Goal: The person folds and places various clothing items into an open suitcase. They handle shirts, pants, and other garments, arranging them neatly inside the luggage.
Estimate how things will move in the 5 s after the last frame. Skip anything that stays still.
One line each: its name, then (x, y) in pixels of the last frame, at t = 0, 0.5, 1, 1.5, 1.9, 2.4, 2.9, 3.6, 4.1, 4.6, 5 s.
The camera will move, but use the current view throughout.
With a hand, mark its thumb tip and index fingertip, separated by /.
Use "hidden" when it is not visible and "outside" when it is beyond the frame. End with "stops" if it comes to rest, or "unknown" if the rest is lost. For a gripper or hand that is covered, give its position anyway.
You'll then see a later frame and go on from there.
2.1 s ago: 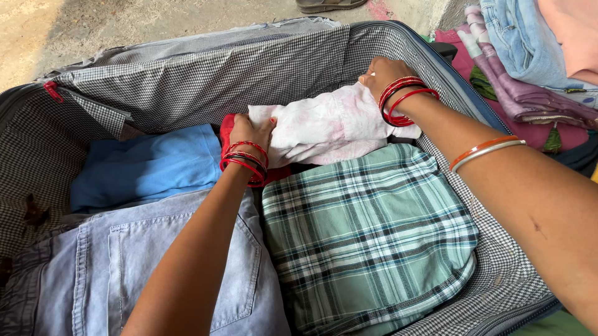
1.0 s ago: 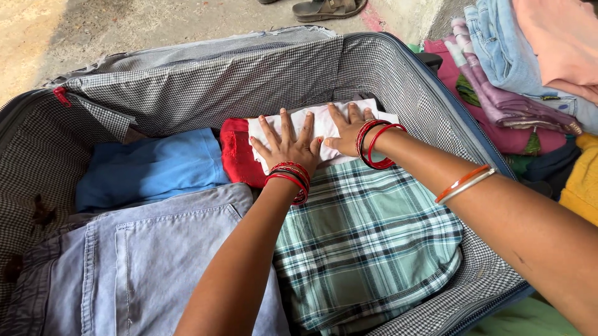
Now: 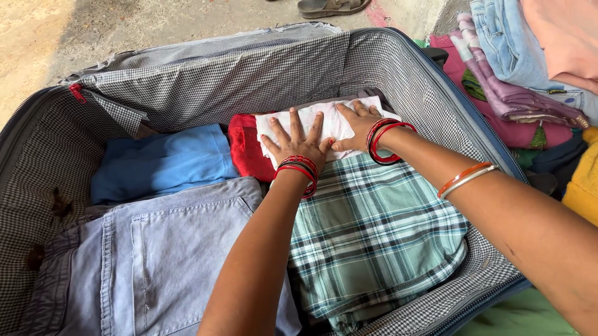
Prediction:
white cloth with pink blotches: (322, 126) (324, 126) (344, 143) stops
left hand: (331, 138)/(320, 113) (329, 139)/(320, 114) (317, 153)/(317, 127) (317, 149)/(323, 130) (351, 140)/(364, 122) (406, 110)/(424, 90) (555, 142)/(573, 115) outside outside/(595, 200) outside/(567, 207) (583, 217)/(526, 203)
right hand: (333, 149)/(339, 105) (333, 151)/(338, 105) (343, 150)/(347, 109) (366, 144)/(360, 112) (408, 134)/(393, 88) (489, 135)/(465, 76) outside outside outside (580, 245)/(591, 199) (572, 264)/outside

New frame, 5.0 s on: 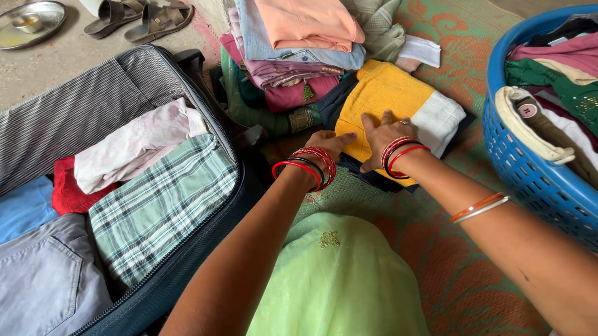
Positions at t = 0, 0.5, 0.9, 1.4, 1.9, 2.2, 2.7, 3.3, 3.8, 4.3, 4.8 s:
yellow and white sweater: (394, 110) (394, 112) (401, 108) (396, 111) (401, 102) (402, 104) (403, 112) (406, 80) (378, 87) (337, 54) outside
left hand: (354, 134)/(334, 137) (345, 132)/(336, 135) (351, 124)/(337, 139) (347, 122)/(339, 137) (343, 125)/(340, 135) (343, 126)/(338, 136) (338, 130)/(332, 141) (341, 120)/(354, 131) (300, 95)/(364, 106) (251, 19)/(313, 15) (224, 1)/outside
right hand: (366, 172)/(368, 114) (371, 143)/(367, 117) (379, 128)/(379, 107) (378, 157)/(365, 112) (390, 124)/(385, 99) (393, 120)/(384, 98) (377, 134)/(368, 108) (400, 84)/(402, 47) (396, 101)/(387, 47) (395, 90)/(372, 47) (431, 11)/outside

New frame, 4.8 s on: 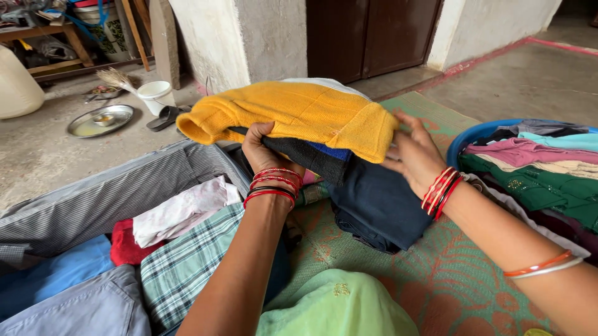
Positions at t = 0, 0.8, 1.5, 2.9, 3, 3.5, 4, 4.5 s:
yellow and white sweater: (294, 117) (196, 122) (175, 166) (173, 253) (177, 257) (191, 271) (200, 269) (197, 267)
left hand: (270, 122)/(280, 107) (190, 145)/(203, 125) outside/(100, 170) (135, 253)/(136, 260) (140, 260)/(141, 262) (150, 272)/(144, 269) (171, 278)/(135, 267) (178, 305)/(164, 239)
right hand: (391, 129)/(390, 114) (336, 96)/(279, 102) (272, 134)/(263, 130) (206, 211)/(211, 200) (212, 215)/(216, 210) (230, 236)/(230, 221) (245, 237)/(232, 205) (261, 257)/(214, 219)

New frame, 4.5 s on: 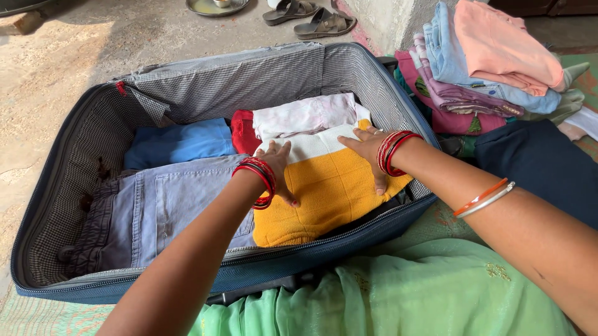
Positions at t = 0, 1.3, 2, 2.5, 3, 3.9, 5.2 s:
left hand: (293, 210)/(287, 142) (301, 214)/(293, 143) (295, 220)/(293, 153) (289, 231)/(292, 153) (298, 198)/(291, 150) (417, 112)/(410, 80) (520, 183)/(511, 159)
right hand: (385, 195)/(340, 137) (375, 207)/(337, 139) (373, 206)/(335, 138) (372, 208)/(334, 139) (367, 192)/(336, 131) (446, 126)/(449, 40) (520, 190)/(516, 178)

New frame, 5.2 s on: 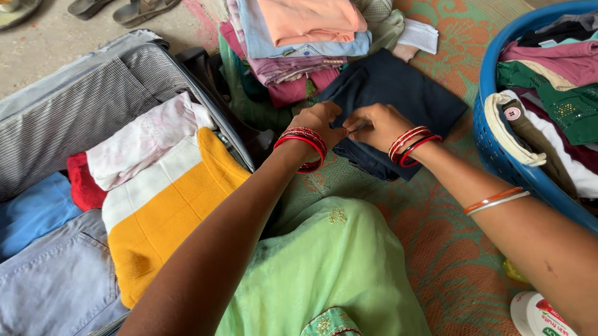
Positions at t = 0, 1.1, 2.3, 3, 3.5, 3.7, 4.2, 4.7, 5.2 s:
folded navy trousers: (392, 101) (393, 107) (397, 93) (388, 83) (419, 76) (422, 71) (393, 84) (335, 81) (249, 72)
left hand: (346, 133)/(337, 111) (341, 143)/(328, 145) (355, 95)/(352, 110) (423, 131)/(406, 119) (402, 84)/(380, 95) (391, 64)/(389, 94) (348, 44)/(408, 48) (301, 64)/(329, 47) (214, 55)/(249, 40)
right hand: (352, 137)/(348, 126) (355, 137)/(347, 126) (375, 121)/(385, 92) (393, 93)/(402, 51) (418, 56)/(457, 3) (423, 48)/outside (373, 50)/outside (249, 102)/(291, 51) (182, 45)/outside

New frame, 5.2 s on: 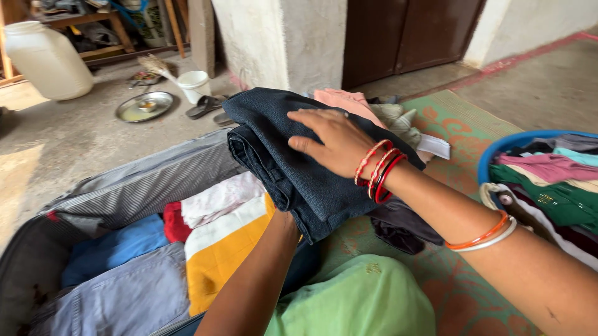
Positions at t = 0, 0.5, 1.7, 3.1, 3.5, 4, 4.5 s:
folded navy trousers: (313, 159) (242, 164) (172, 165) (220, 213) (240, 225) (252, 235) (246, 242)
left hand: (288, 147)/(312, 140) (223, 152)/(249, 146) (95, 178)/(141, 168) (102, 225)/(157, 239) (174, 245)/(174, 242) (194, 259)/(188, 260) (203, 289)/(194, 284)
right hand: (292, 142)/(291, 114) (243, 146)/(242, 118) (237, 112)/(231, 134) (250, 173)/(253, 154) (267, 189)/(267, 171) (283, 205)/(293, 178) (302, 241)/(293, 189)

